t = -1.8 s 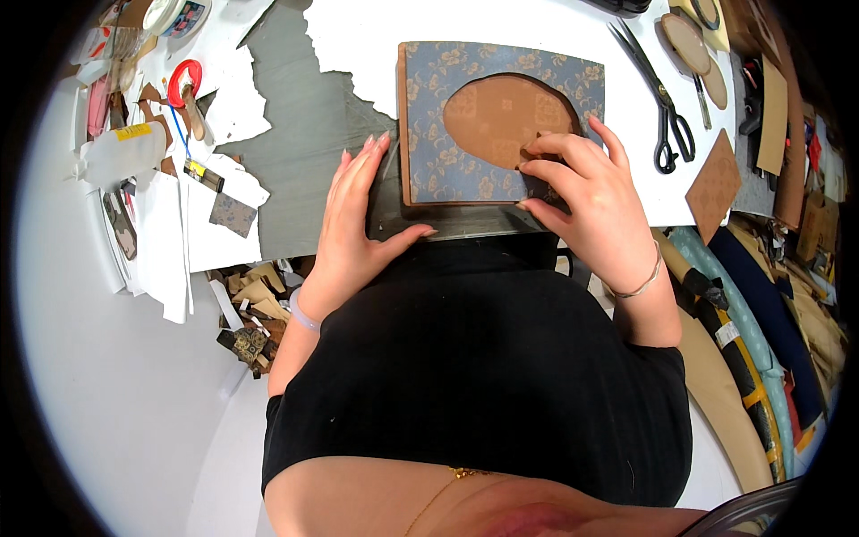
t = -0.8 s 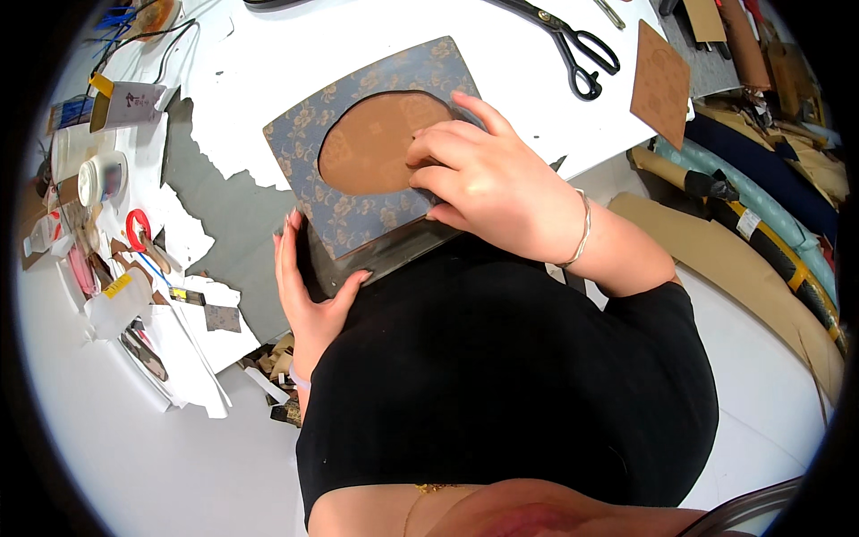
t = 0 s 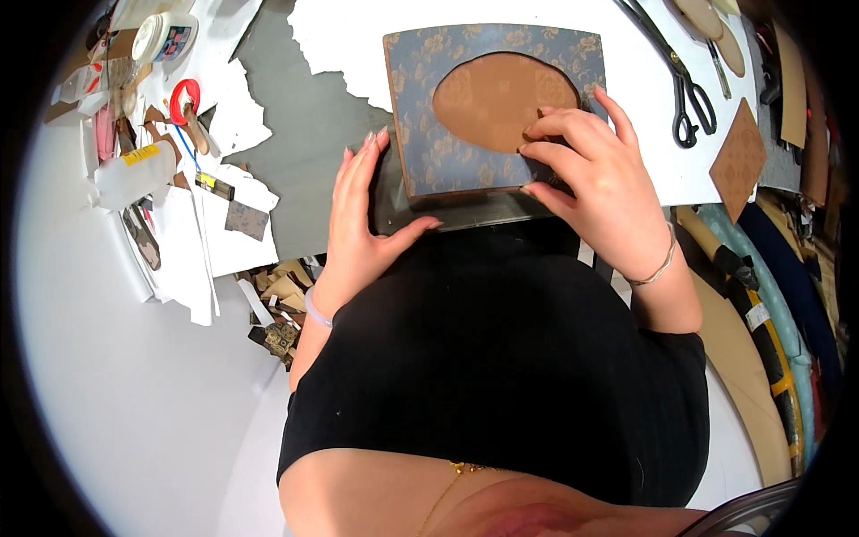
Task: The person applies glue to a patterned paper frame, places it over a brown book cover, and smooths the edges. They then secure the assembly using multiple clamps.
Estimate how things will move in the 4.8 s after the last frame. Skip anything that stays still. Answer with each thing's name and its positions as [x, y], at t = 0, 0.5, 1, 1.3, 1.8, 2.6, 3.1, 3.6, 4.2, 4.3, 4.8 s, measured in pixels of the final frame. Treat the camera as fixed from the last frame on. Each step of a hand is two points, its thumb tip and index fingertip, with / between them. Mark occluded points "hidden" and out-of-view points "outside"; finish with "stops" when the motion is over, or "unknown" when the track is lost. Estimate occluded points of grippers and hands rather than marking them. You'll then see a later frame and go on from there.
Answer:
left hand: [429, 217]/[380, 138] [431, 218]/[382, 137] [432, 217]/[381, 135] [431, 218]/[381, 137] [431, 217]/[380, 137] [429, 216]/[380, 138] [429, 216]/[373, 140] [429, 196]/[386, 141] [429, 192]/[402, 150] [427, 190]/[404, 150] [418, 186]/[404, 150]
right hand: [545, 183]/[536, 155] [546, 182]/[538, 154] [547, 183]/[538, 156] [547, 184]/[538, 155] [547, 184]/[539, 156] [546, 181]/[537, 153] [615, 175]/[618, 157] [583, 190]/[618, 145] [581, 179]/[604, 148] stops

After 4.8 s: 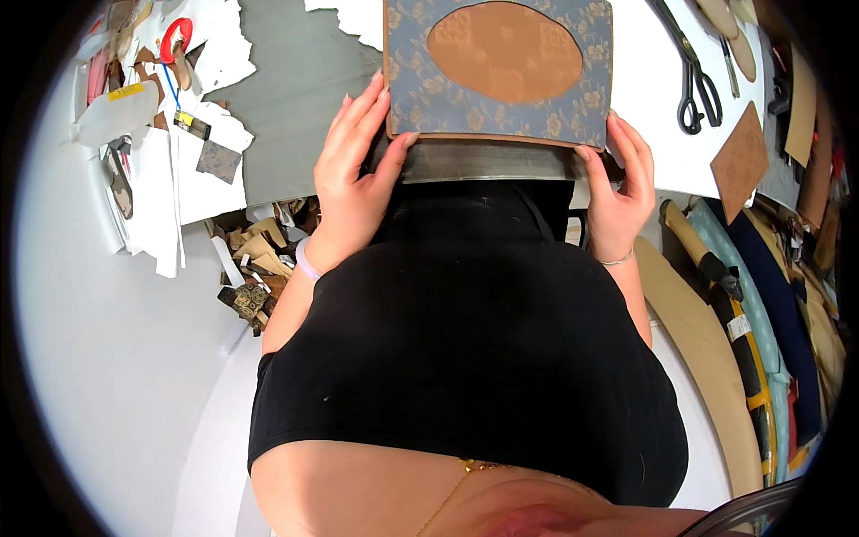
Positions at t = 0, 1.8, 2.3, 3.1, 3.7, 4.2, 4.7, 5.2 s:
left hand: [402, 134]/[391, 91] [392, 134]/[383, 96] [394, 130]/[394, 101] [430, 147]/[455, 124] [420, 138]/[436, 105] [415, 79]/[429, 13] [411, 80]/[428, 17] [358, 69]/[351, 13]

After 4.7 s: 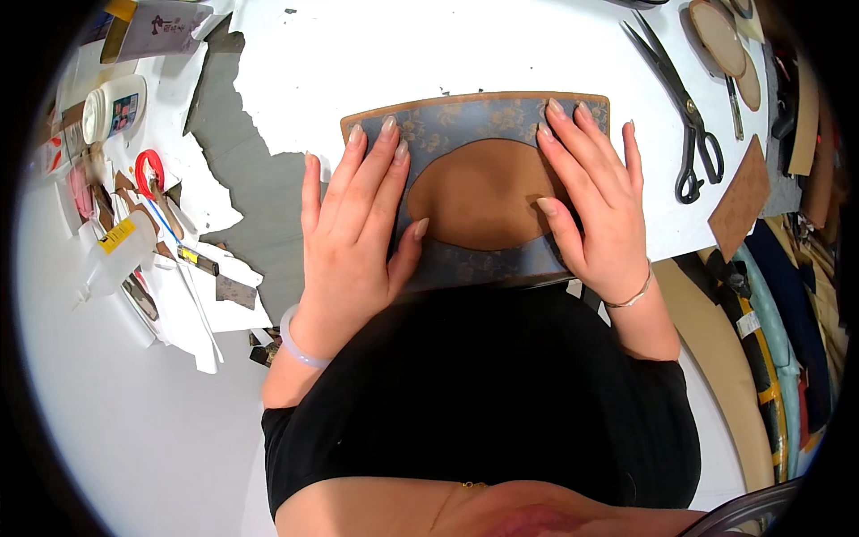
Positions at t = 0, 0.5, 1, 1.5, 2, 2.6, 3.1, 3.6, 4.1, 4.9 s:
left hand: [397, 221]/[400, 151] [343, 232]/[316, 170] [425, 277]/[362, 217] [424, 272]/[377, 225] [426, 272]/[381, 222] [417, 285]/[345, 230] [379, 257]/[365, 207] [452, 276]/[468, 262] [451, 272]/[468, 257] [397, 279]/[382, 259]
right hand: [542, 195]/[539, 133] [627, 166]/[636, 126] [601, 189]/[610, 146] [415, 238]/[374, 167] [415, 235]/[372, 166] [668, 184]/[695, 121] [605, 201]/[616, 149] [529, 271]/[523, 258] [525, 266]/[518, 258] [609, 244]/[630, 216]

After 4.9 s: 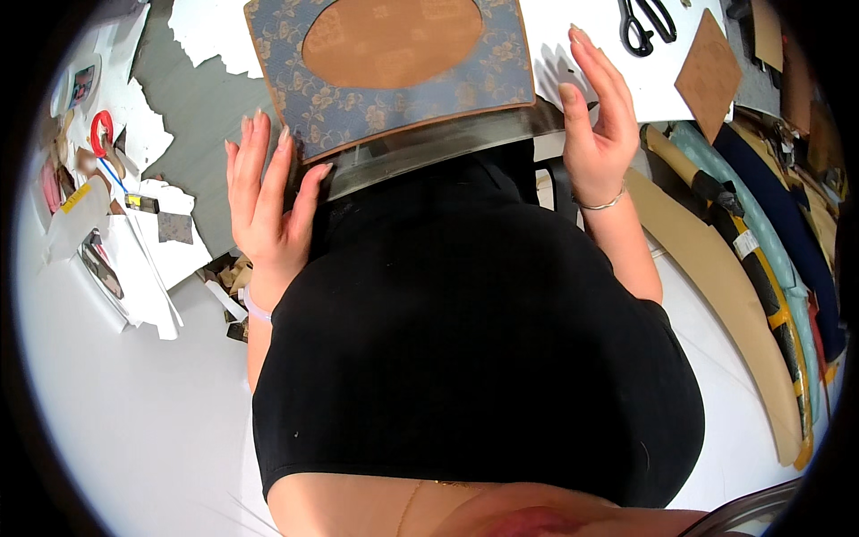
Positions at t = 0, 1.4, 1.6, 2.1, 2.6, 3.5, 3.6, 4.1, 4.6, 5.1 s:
left hand: [318, 163]/[292, 130] [361, 168]/[349, 128] [362, 165]/[358, 130] [353, 162]/[355, 131] [276, 102]/[273, 52] [332, 84]/[315, 21] [322, 67]/[310, 15] outside outside outside
right hand: [555, 86]/[568, 48] [438, 160]/[411, 107] [409, 170]/[381, 122] [478, 131]/[467, 82] [512, 22]/outside [435, 22]/outside [431, 9]/outside outside outside outside

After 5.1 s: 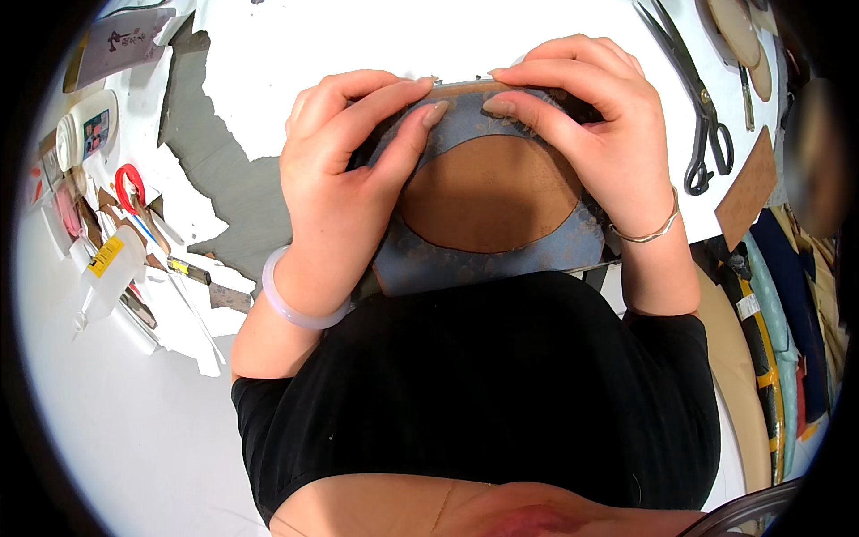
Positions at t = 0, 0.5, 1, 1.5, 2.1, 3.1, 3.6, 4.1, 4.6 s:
blue floral paper frame with oval cutout: [487, 192] [488, 192] [486, 193] [484, 190] [481, 177] [487, 165] [488, 183] [481, 183] [481, 183]
left hand: [416, 115]/[418, 85] [416, 113]/[418, 83] [416, 113]/[418, 83] [419, 112]/[419, 84] [407, 101]/[401, 79] [397, 111]/[386, 78] [393, 115]/[386, 85] [334, 206]/[330, 136] unknown
right hand: [518, 107]/[512, 81] [518, 105]/[513, 81] [513, 104]/[513, 82] [501, 103]/[515, 85] [502, 91]/[504, 74] [442, 97]/[455, 74] [446, 101]/[455, 82] [584, 148]/[595, 85] [497, 187]/[519, 107]

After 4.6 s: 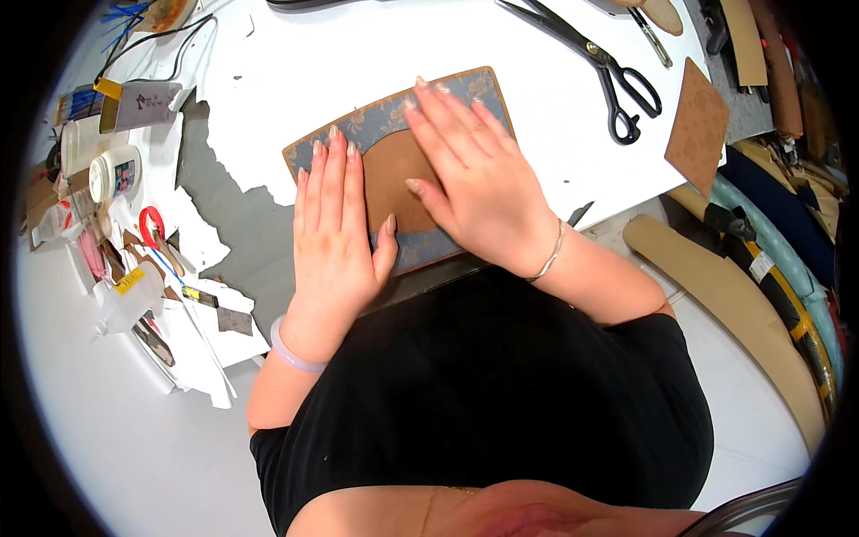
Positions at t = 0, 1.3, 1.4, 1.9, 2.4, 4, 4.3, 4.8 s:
right hand: [420, 179]/[411, 110] [459, 148]/[447, 91] [437, 187]/[410, 145] [470, 238]/[462, 210] [523, 225]/[541, 178] [521, 220]/[517, 202] [516, 221]/[515, 203] [519, 232]/[520, 211]

